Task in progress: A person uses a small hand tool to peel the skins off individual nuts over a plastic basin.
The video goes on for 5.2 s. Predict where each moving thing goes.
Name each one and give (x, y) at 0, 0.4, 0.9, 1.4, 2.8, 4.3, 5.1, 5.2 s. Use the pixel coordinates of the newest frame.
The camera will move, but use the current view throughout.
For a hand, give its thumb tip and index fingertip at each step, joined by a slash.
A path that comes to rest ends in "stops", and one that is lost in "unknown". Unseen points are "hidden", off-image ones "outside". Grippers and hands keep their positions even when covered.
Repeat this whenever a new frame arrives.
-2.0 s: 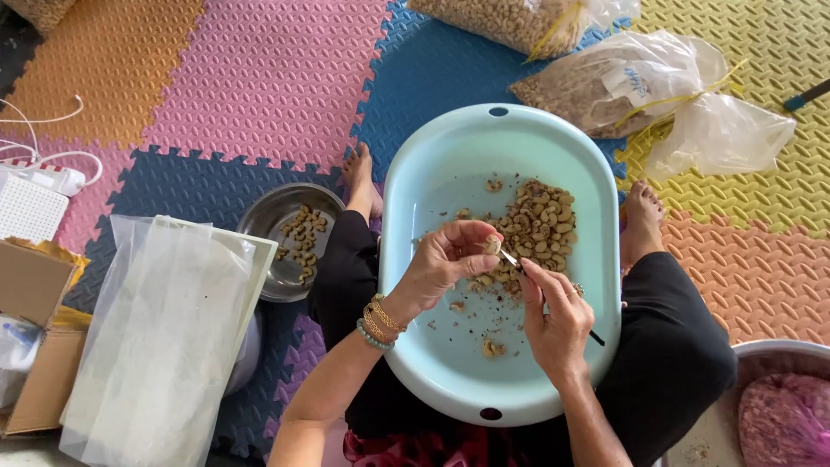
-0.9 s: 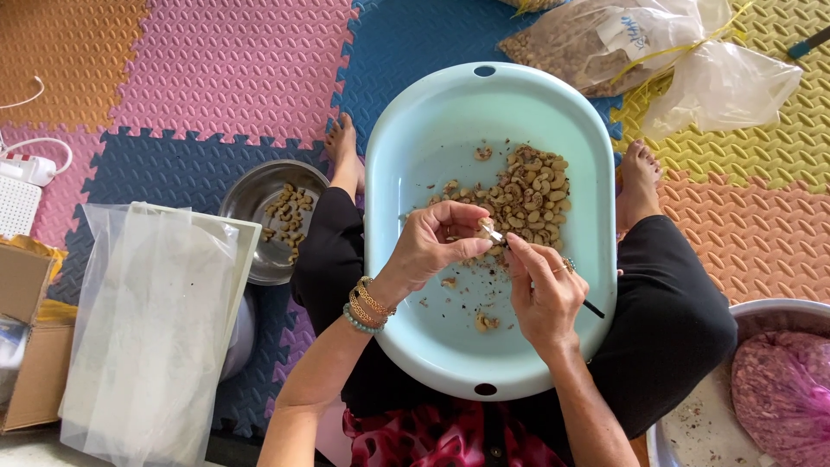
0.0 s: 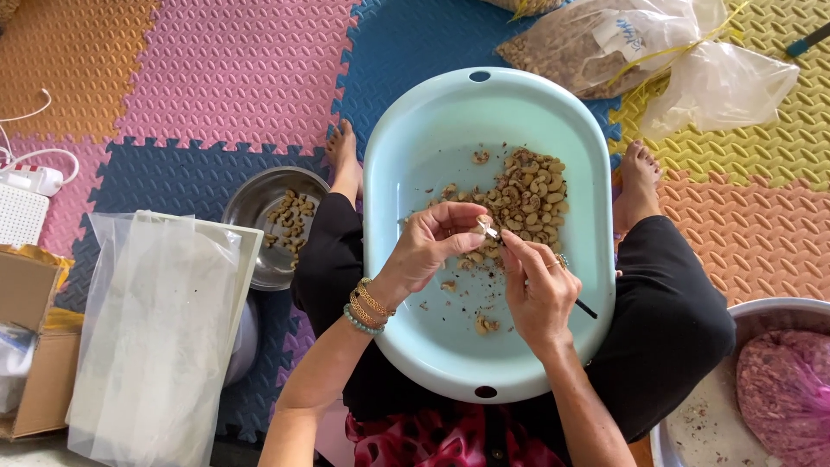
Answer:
left hand: (484, 241)/(482, 210) (480, 240)/(479, 211) (480, 240)/(476, 208) (481, 240)/(475, 209) (473, 240)/(475, 219) (469, 233)/(475, 220) (467, 223)/(482, 222) (480, 232)/(492, 227)

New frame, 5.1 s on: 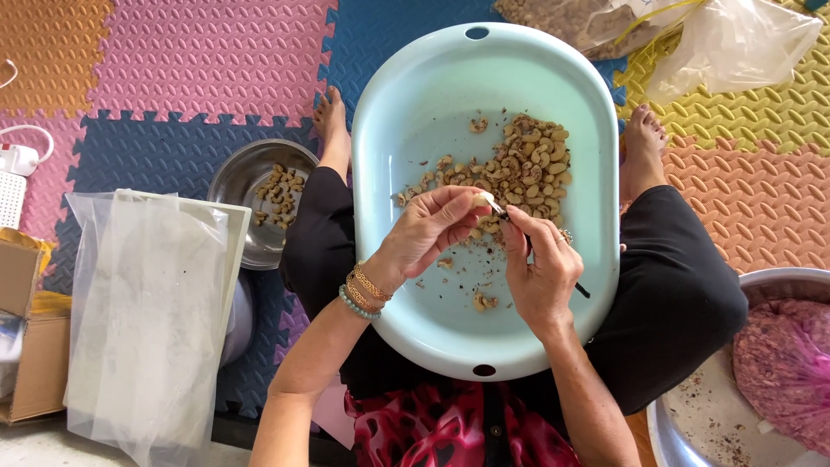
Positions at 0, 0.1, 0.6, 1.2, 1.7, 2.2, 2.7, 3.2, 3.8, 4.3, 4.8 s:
small black-handled peeling knife: (529, 241) (530, 241) (531, 243) (543, 243) (547, 229) (574, 233) (589, 230) (555, 232) (547, 235) (542, 246) (538, 250)
pale cashew nut: (484, 198) (490, 202) (485, 199) (485, 211) (241, 149) hidden hidden hidden hidden hidden hidden
cashew nut with brown skin: hidden hidden hidden hidden hidden hidden hidden (509, 185) (502, 202) (494, 201) (492, 201)
left hand: (464, 194)/(480, 193) (478, 204)/(491, 198) (474, 206)/(484, 191) (474, 218)/(485, 200) (243, 149)/(239, 144) (342, 102)/(343, 80) (492, 188)/(506, 190) (498, 192)/(511, 173) (485, 204)/(498, 182) (480, 201)/(493, 179) (477, 198)/(491, 181)
right hand: (511, 219)/(509, 211) (510, 220)/(509, 211) (512, 221)/(509, 210) (521, 212)/(525, 199) (536, 211)/(536, 198) (572, 217)/(571, 204) (592, 218)/(593, 203) (540, 216)/(539, 206) (531, 222)/(528, 210) (521, 229)/(519, 217) (512, 232)/(510, 221)

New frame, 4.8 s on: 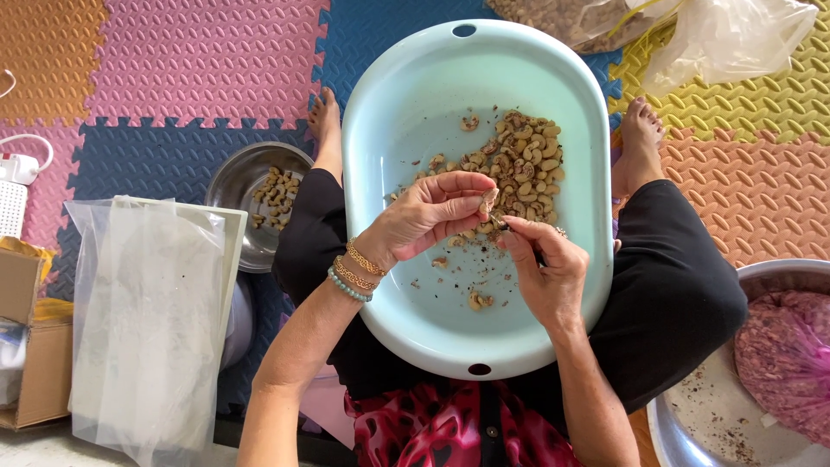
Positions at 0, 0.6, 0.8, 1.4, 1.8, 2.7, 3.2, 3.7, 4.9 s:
right hand: (510, 232)/(507, 221) (512, 231)/(509, 221) (511, 231)/(508, 220) (510, 224)/(507, 215) (510, 224)/(510, 217) (511, 223)/(510, 212) (512, 217)/(511, 207) (517, 222)/(512, 213) (503, 215)/(503, 207)

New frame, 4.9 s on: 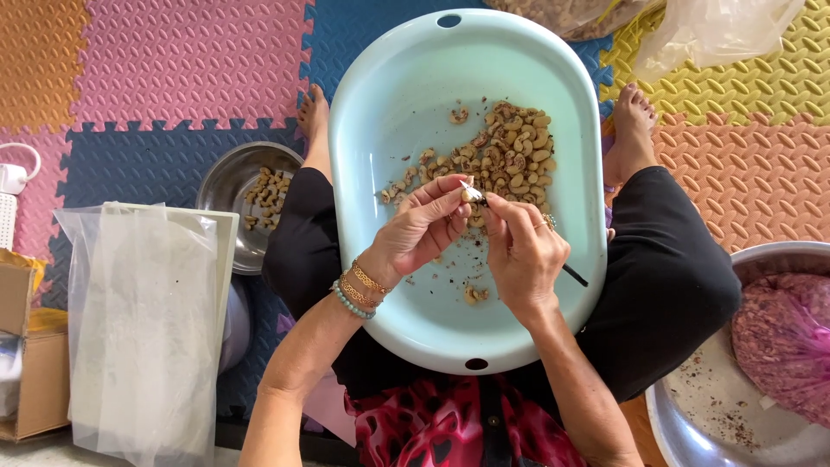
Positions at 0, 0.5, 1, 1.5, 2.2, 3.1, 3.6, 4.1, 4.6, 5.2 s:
left hand: (456, 190)/(464, 179) (459, 198)/(467, 187) (459, 200)/(463, 182) (461, 199)/(462, 183) (460, 198)/(463, 186) (463, 197)/(463, 185) stops
right hand: (491, 206)/(490, 199) (508, 200)/(507, 194) (499, 218)/(497, 209) (497, 218)/(493, 211) (500, 213)/(498, 203) (497, 216)/(493, 207) (500, 211)/(497, 201) (496, 215)/(494, 208) (495, 207)/(493, 200) (496, 213)/(494, 207)

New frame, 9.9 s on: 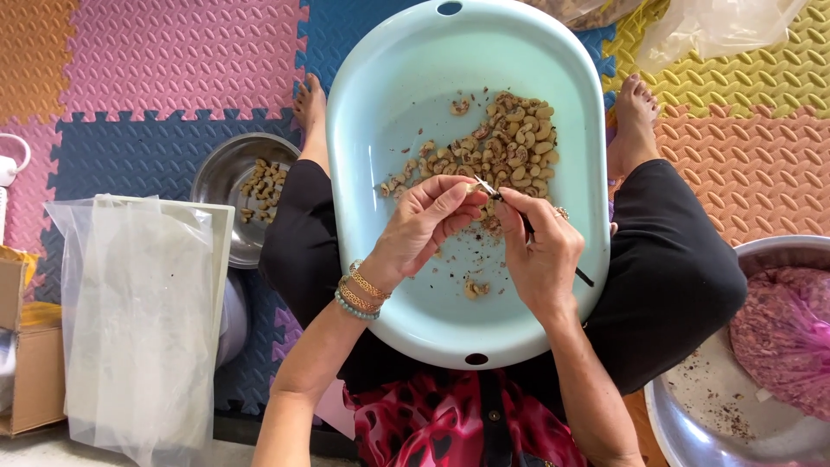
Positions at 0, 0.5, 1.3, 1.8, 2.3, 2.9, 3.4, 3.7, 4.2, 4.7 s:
left hand: (459, 187)/(472, 181) (459, 187)/(468, 185) (456, 191)/(462, 183) (465, 196)/(464, 185) (466, 201)/(461, 189) stops
right hand: (505, 200)/(503, 192) (500, 208)/(498, 200) (496, 215)/(492, 205) (498, 213)/(496, 205) (496, 212)/(492, 205) (496, 213)/(494, 207) (497, 218)/(494, 211) (498, 217)/(496, 210) (510, 208)/(510, 201) (500, 215)/(496, 208)

